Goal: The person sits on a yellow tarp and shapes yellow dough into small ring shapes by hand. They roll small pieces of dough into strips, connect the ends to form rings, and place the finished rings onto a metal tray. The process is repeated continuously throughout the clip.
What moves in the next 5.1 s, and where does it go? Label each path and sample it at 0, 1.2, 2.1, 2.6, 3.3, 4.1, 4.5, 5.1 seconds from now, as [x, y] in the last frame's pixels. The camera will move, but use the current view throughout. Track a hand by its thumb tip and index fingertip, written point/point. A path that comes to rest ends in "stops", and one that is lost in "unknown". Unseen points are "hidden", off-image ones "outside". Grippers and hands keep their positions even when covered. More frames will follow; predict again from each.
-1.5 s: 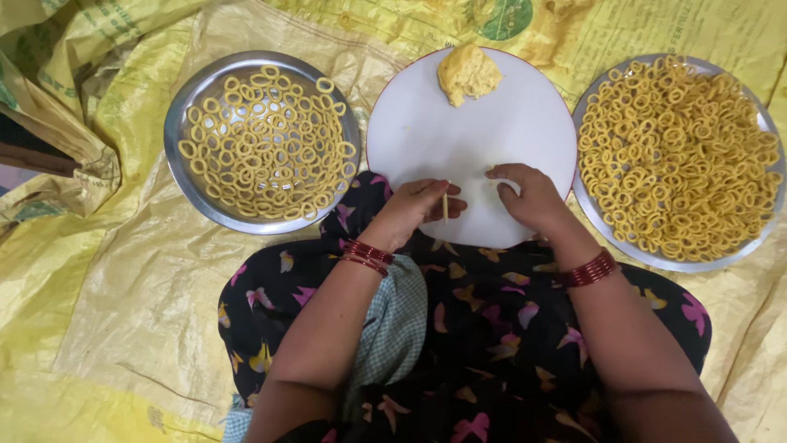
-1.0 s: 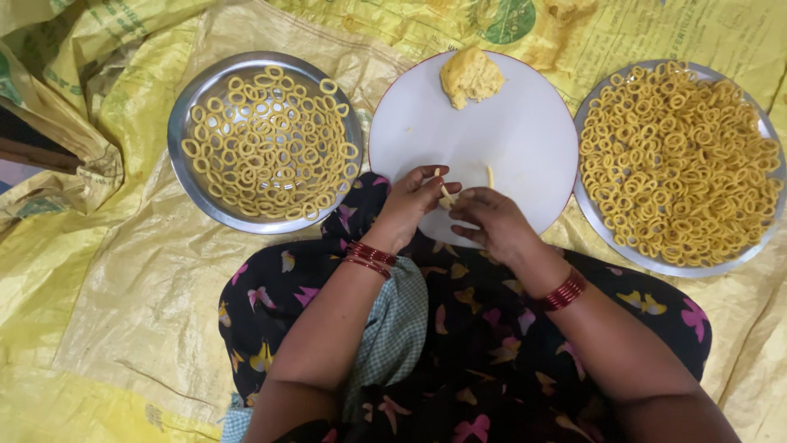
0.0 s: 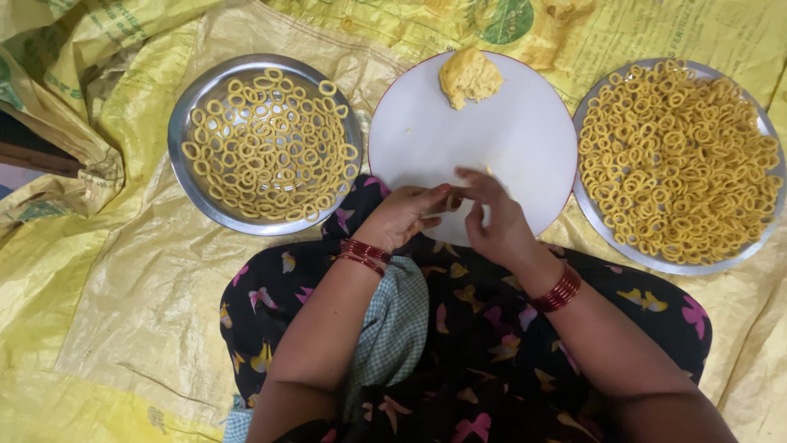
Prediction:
thin yellow dough strip: [488, 170] [490, 176] hidden hidden [505, 164] hidden hidden [492, 175]
left hand: [441, 189]/[452, 199] [374, 155]/[363, 161] [387, 162]/[379, 170] [387, 163]/[377, 171] [389, 163]/[376, 174] [389, 166]/[376, 177] [389, 165]/[377, 175] [408, 168]/[400, 169]
right hand: [478, 203]/[464, 183] [498, 183]/[508, 188] [451, 204]/[465, 166] [450, 206]/[464, 169] [481, 181]/[512, 147] [467, 189]/[491, 153] [459, 193]/[472, 159] [559, 135]/[509, 130]

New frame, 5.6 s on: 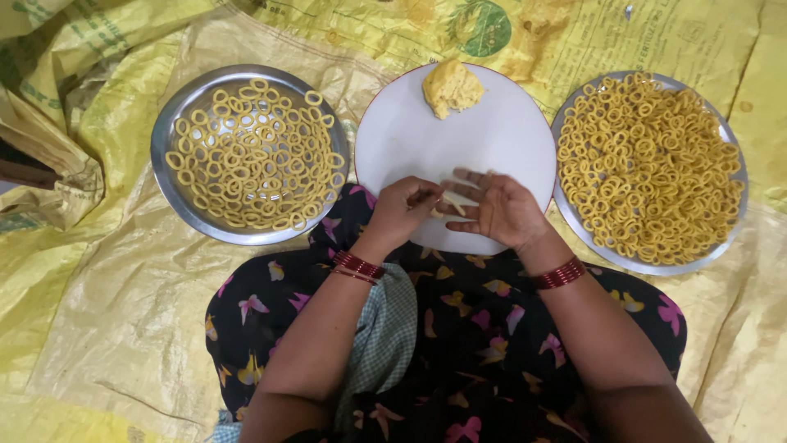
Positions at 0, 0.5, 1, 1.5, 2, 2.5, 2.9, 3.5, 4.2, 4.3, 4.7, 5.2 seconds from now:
thin yellow dough strip: [453, 206] [444, 197] [453, 200] [443, 202] [385, 177] [192, 173] hidden hidden hidden hidden hidden hidden
thick yellow dough piece: [437, 212] [437, 212] [437, 212] [437, 212] [437, 212] [437, 212] [437, 212] [483, 177] hidden hidden hidden [474, 193]
left hand: [438, 198]/[439, 192] [430, 189]/[438, 186] [442, 209]/[439, 189] [431, 198]/[430, 182] [382, 166]/[377, 151] [202, 148]/[194, 145] [218, 143]/[216, 147] [332, 160]/[337, 158] [407, 213]/[396, 204] [407, 213]/[395, 204] [409, 212]/[399, 199] [419, 217]/[406, 205]
right hand: [492, 173]/[453, 173] [463, 200]/[455, 198] [462, 195]/[462, 181] [458, 208]/[447, 196] [492, 184]/[489, 164] [495, 192]/[495, 180] [452, 207]/[452, 193] [479, 188]/[491, 179] [446, 165]/[467, 137] [472, 152]/[496, 128] [478, 148]/[503, 121] [540, 130]/[527, 131]

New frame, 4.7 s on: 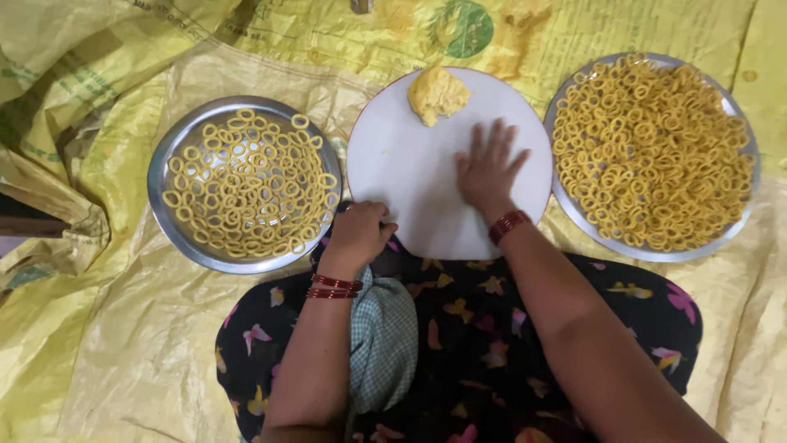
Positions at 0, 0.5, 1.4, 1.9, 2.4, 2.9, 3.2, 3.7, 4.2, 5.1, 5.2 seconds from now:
small clear bottle: hidden hidden outside outside outside [345, 116] [367, 139] [375, 187] [376, 195] [386, 188] [377, 179]
brown bottle cap: hidden hidden outside outside outside [355, 101] [379, 124] [376, 161] [385, 176] [489, 173] [489, 173]
left hand: [395, 227]/[384, 216] [402, 233]/[389, 223] [383, 197]/[372, 180] [415, 203]/[409, 179] [396, 199]/[394, 194] [394, 200]/[384, 207] [389, 199]/[381, 189] [402, 190]/[376, 185] [402, 200]/[378, 186] [405, 197]/[384, 170] [400, 189]/[378, 160]
right hand: [459, 154]/[482, 124] [523, 126]/[512, 128] [430, 131]/[433, 125] outside outside [364, 113]/[375, 92] [378, 132]/[392, 115] [368, 157]/[392, 160] [387, 187]/[399, 175] [394, 195]/[392, 163] [383, 191]/[378, 163]

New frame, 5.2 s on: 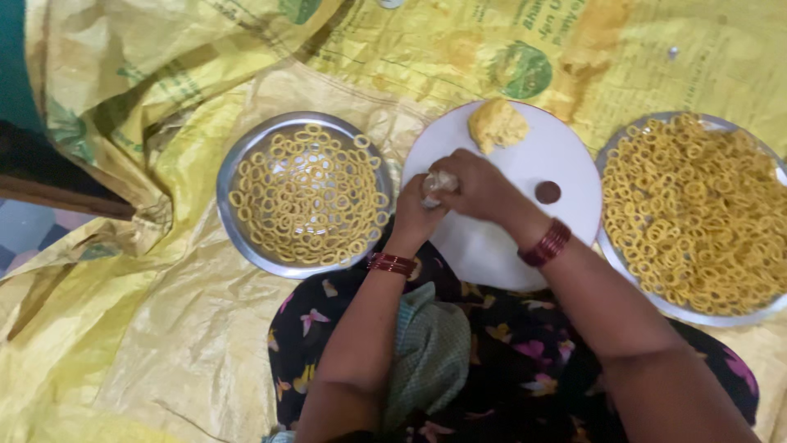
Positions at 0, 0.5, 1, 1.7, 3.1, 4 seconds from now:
thick yellow dough piece: [506, 217] [506, 217] [506, 217] [506, 217] [471, 237] [469, 224]
small clear bottle: [437, 187] [431, 72] [429, 82] [424, 107] stops
brown bottle cap: [547, 192] hidden hidden hidden [564, 194] [569, 235]
left hand: [450, 202]/[432, 173] [398, 161]/[354, 135] [393, 155]/[347, 132] [391, 156]/[346, 131] [458, 201]/[473, 217] [476, 207]/[473, 216]
right hand: [437, 200]/[435, 173] [434, 74]/[437, 52] [425, 86]/[433, 55] [424, 111]/[423, 90] [554, 198]/[551, 180] [560, 254]/[565, 234]

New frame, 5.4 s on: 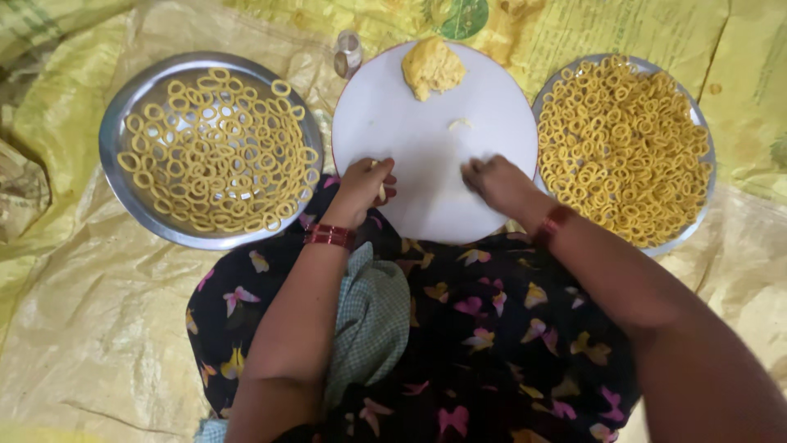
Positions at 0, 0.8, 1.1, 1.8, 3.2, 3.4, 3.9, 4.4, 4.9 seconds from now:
thick yellow dough piece: [380, 186] [369, 184] [366, 183] [360, 182] [346, 172] [344, 172] [347, 166] stops
brown bottle cap: [471, 176] [450, 178] [437, 212] [451, 203] hidden hidden [436, 181] [435, 182] [445, 136]
left hand: [389, 161]/[390, 174] [376, 161]/[377, 173] [373, 159]/[374, 166] [364, 156]/[368, 163] [339, 146]/[345, 148] [336, 146]/[345, 148] [343, 140]/[347, 142] stops
right hand: [471, 184]/[470, 172] [453, 187]/[446, 172] [454, 234]/[430, 206] [454, 212]/[441, 197] [402, 194]/[386, 179] [405, 161]/[389, 145] [441, 194]/[426, 177] [440, 198]/[425, 180] [452, 151]/[447, 132]

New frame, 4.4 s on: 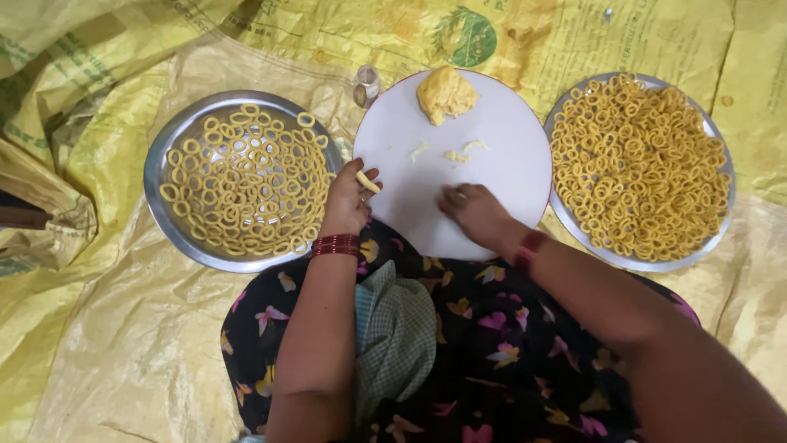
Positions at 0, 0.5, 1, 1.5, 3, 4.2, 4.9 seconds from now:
brown bottle cap: [450, 198] [458, 155] [474, 160] [458, 182] [492, 164] [523, 195] [511, 137]
right hand: [455, 213]/[441, 197] [465, 169]/[459, 151] [481, 173]/[472, 154] [469, 198]/[454, 178] [499, 176]/[496, 163] [536, 209]/[520, 190] [513, 147]/[513, 133]

